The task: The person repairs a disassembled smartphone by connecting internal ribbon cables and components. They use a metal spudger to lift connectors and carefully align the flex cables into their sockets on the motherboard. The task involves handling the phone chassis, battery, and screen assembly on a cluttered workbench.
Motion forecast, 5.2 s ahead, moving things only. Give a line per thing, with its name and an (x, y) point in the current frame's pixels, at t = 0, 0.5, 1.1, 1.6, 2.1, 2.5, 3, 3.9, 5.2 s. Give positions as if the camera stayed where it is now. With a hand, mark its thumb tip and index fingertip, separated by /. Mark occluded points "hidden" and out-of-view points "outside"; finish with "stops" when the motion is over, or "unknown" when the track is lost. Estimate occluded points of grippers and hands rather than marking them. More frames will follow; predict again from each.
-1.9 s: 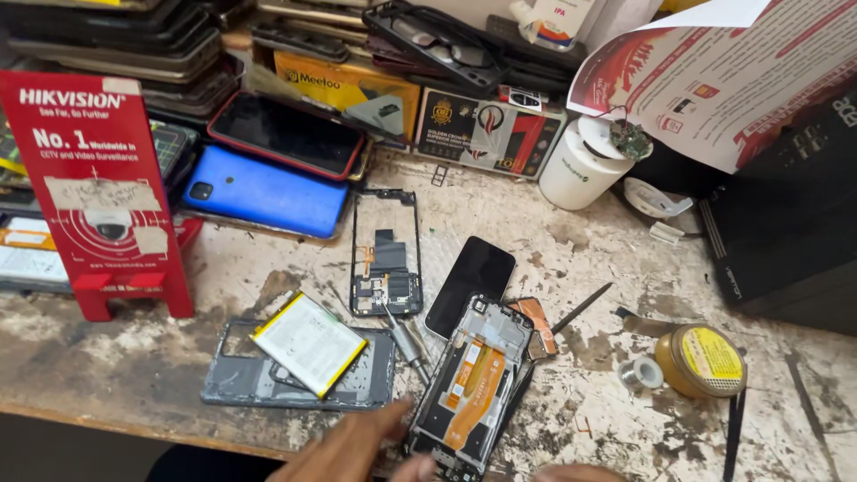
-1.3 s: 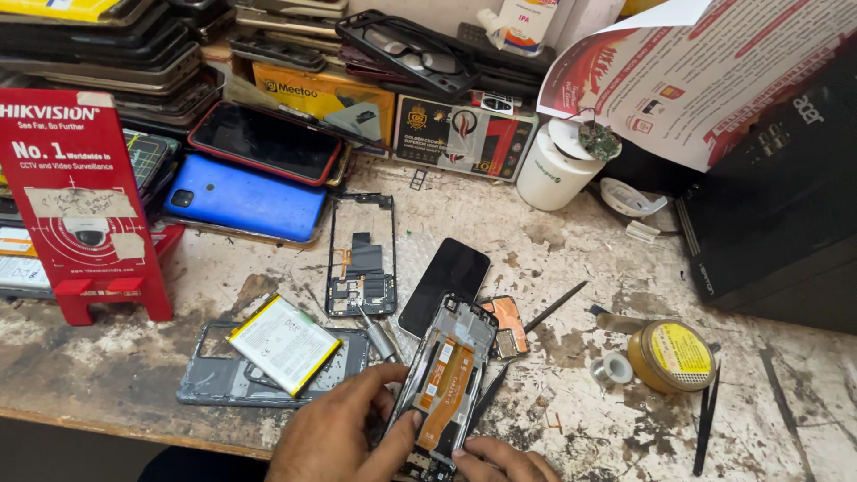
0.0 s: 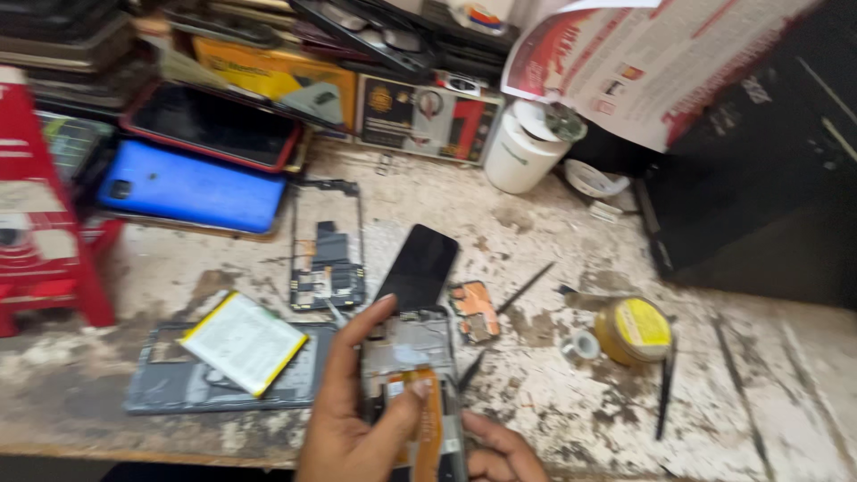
open phone chassis with orange ribbon cable: (412, 406) (420, 420) (433, 425) (438, 429) (437, 434) (438, 436) (440, 436) (433, 436) (428, 427)
left hand: (414, 384)/(388, 304) (428, 400)/(422, 348) (439, 418)/(444, 391) (445, 420)/(454, 387) (455, 410)/(453, 385) (450, 407)/(451, 380) (450, 414)/(448, 378) (456, 416)/(434, 377) (441, 407)/(426, 374)

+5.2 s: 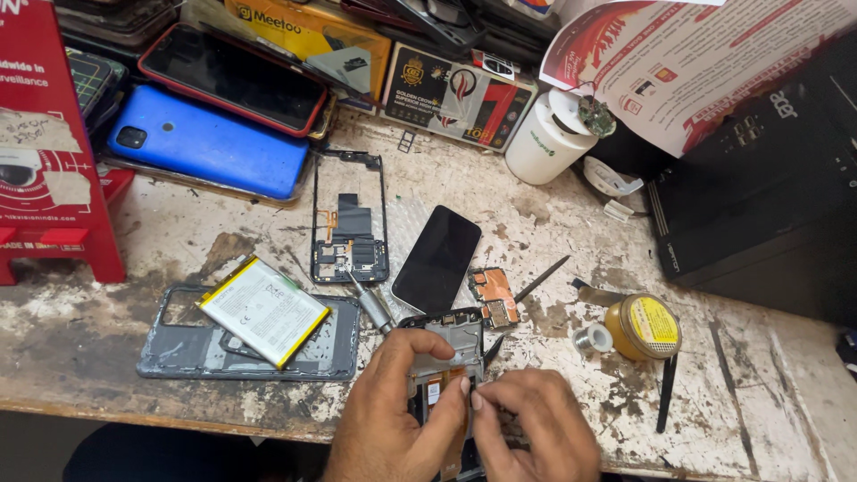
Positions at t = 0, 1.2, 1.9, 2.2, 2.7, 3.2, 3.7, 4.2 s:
open phone chassis with orange ribbon cable: (443, 403) (448, 404) (444, 414) (445, 413) (444, 418) (439, 419) stops
left hand: (457, 384)/(442, 351) (448, 371)/(440, 323) (460, 379)/(432, 291) (461, 382)/(448, 303) (465, 385)/(448, 305) (459, 387)/(428, 312) (457, 383)/(421, 311) (459, 385)/(421, 312)
right hand: (481, 397)/(492, 391) (508, 398)/(504, 380) (517, 422)/(500, 409) (513, 424)/(497, 413) (509, 433)/(495, 424) (499, 443)/(488, 433) (492, 445)/(491, 428) (487, 440)/(515, 400)

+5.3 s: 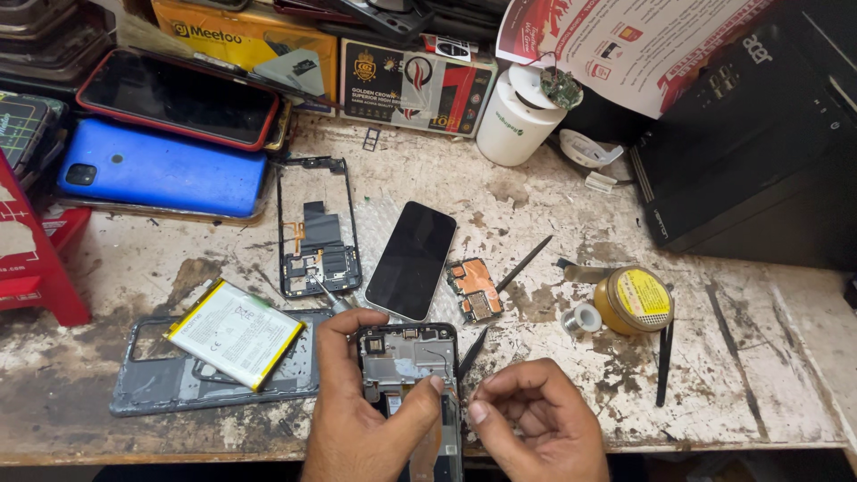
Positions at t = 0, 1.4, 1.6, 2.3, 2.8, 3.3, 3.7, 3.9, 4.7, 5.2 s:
open phone chassis with orange ribbon cable: (412, 420) (437, 428) (442, 430) (457, 429) (445, 428) (446, 427) (452, 428) (463, 426) (481, 413) (459, 412)
black tweezers: (666, 357) (666, 357) (666, 357) (666, 357) (666, 357) (666, 357) (666, 357) (666, 357) (666, 357) (528, 407)
left hand: (432, 383)/(383, 313) (428, 408)/(391, 331) (425, 415)/(406, 346) (433, 402)/(433, 352) (429, 402)/(426, 343) (423, 396)/(414, 343) (425, 396)/(417, 344) (431, 396)/(422, 346) (436, 383)/(427, 339) (421, 376)/(409, 329)
right hand: (482, 408)/(496, 389) (492, 431)/(507, 389) (502, 427)/(515, 396) (486, 417)/(492, 395) (461, 417)/(451, 393) (481, 417)/(473, 400) (477, 416)/(481, 388) (482, 416)/(493, 374) (696, 353)/(715, 329) (561, 417)/(555, 395)

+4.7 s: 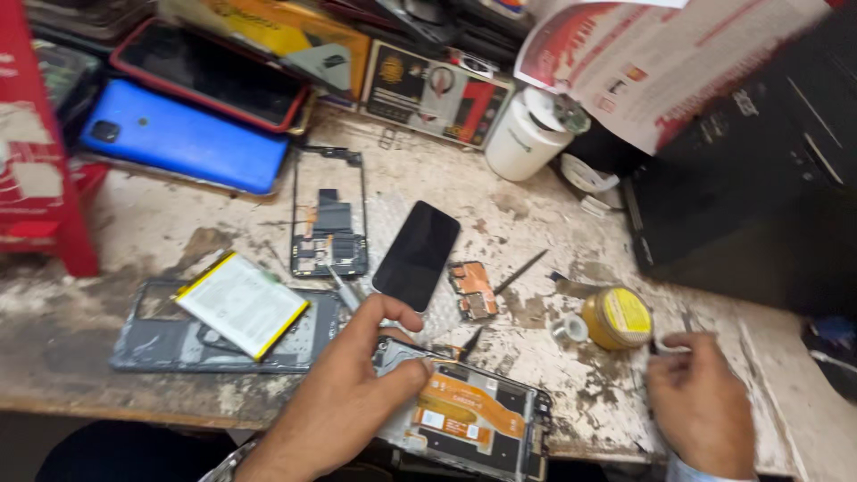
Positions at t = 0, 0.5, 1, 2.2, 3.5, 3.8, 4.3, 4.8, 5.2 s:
open phone chassis with orange ribbon cable: (462, 406) (443, 402) (438, 402) (440, 405) (444, 410) (441, 411) (438, 413) stops
black tweezers: (653, 348) (502, 404) (493, 386) (477, 379) (473, 378) (471, 381) (470, 384) (469, 389) (467, 391)
left hand: (421, 374)/(414, 331) (409, 365)/(398, 320) (414, 364)/(399, 323) stops
right hand: (660, 364)/(678, 343) (536, 414)/(531, 393) (509, 395)/(509, 373) (507, 402)/(503, 376) (497, 389)/(495, 368) (501, 398)/(491, 373) (500, 403)/(492, 381) stops

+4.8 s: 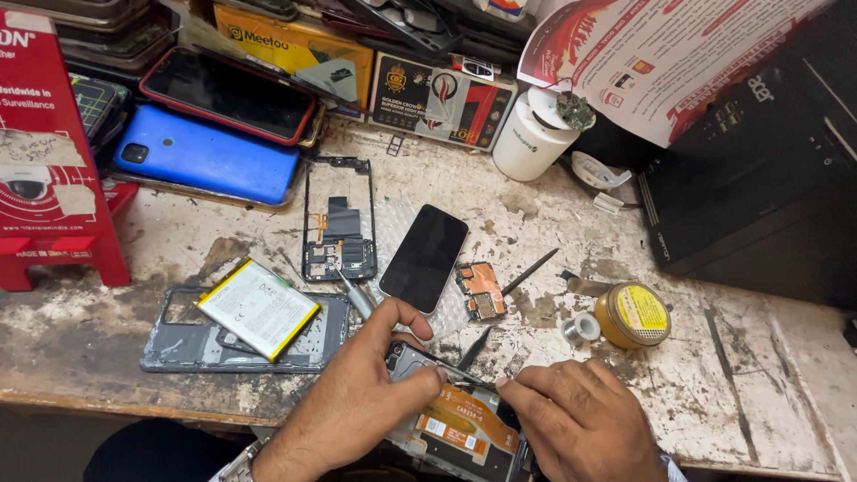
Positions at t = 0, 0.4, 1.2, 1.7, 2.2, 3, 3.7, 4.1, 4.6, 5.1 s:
open phone chassis with orange ribbon cable: (458, 416) (457, 418) (461, 424) (463, 423) (460, 421) (460, 424) (460, 430) stops
black tweezers: (485, 386) (484, 388) (491, 397) (519, 400) (494, 395) (487, 393) (487, 402) (484, 407) (512, 377) (478, 395)
left hand: (437, 376)/(424, 330) (436, 375)/(424, 331) (450, 384)/(420, 341) (451, 381)/(420, 338) (445, 377)/(416, 333) (444, 380)/(418, 335) (454, 387)/(421, 342) (454, 389)/(419, 348) (456, 395)/(421, 352) (458, 396)/(428, 349)
right hand: (518, 411)/(508, 385) (520, 413)/(509, 387) (521, 425)/(517, 400) (504, 419)/(505, 390) (518, 415)/(507, 383) (519, 422)/(504, 387) (515, 432)/(506, 396) (513, 438)/(508, 406) (478, 398)/(477, 375) (479, 415)/(475, 379)

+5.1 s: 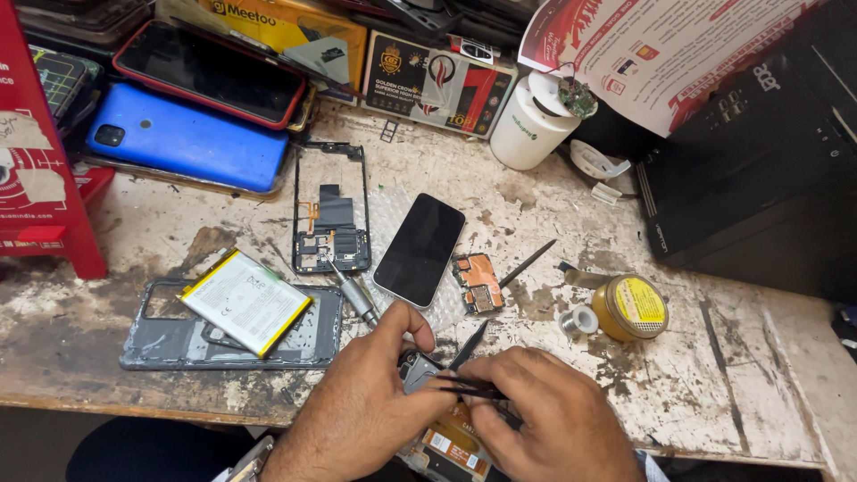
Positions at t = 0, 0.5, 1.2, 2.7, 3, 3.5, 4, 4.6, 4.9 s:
black tweezers: (475, 388) (477, 368) (504, 374) (509, 396) (511, 392) (505, 393) (492, 395) (511, 409) (518, 411)
left hand: (456, 390)/(424, 342) (456, 393)/(429, 337) (450, 395)/(424, 348) (440, 399)/(419, 350) (442, 396)/(421, 348) (441, 392)/(426, 346) (455, 396)/(429, 346) (455, 392)/(423, 351) (449, 405)/(423, 362)
right hand: (476, 408)/(472, 372) (463, 397)/(458, 356) (481, 395)/(473, 384) (487, 417)/(491, 380) (490, 409)/(492, 386) (484, 406)/(484, 373) (479, 406)/(484, 354) (502, 420)/(491, 398) (490, 421)/(487, 398)

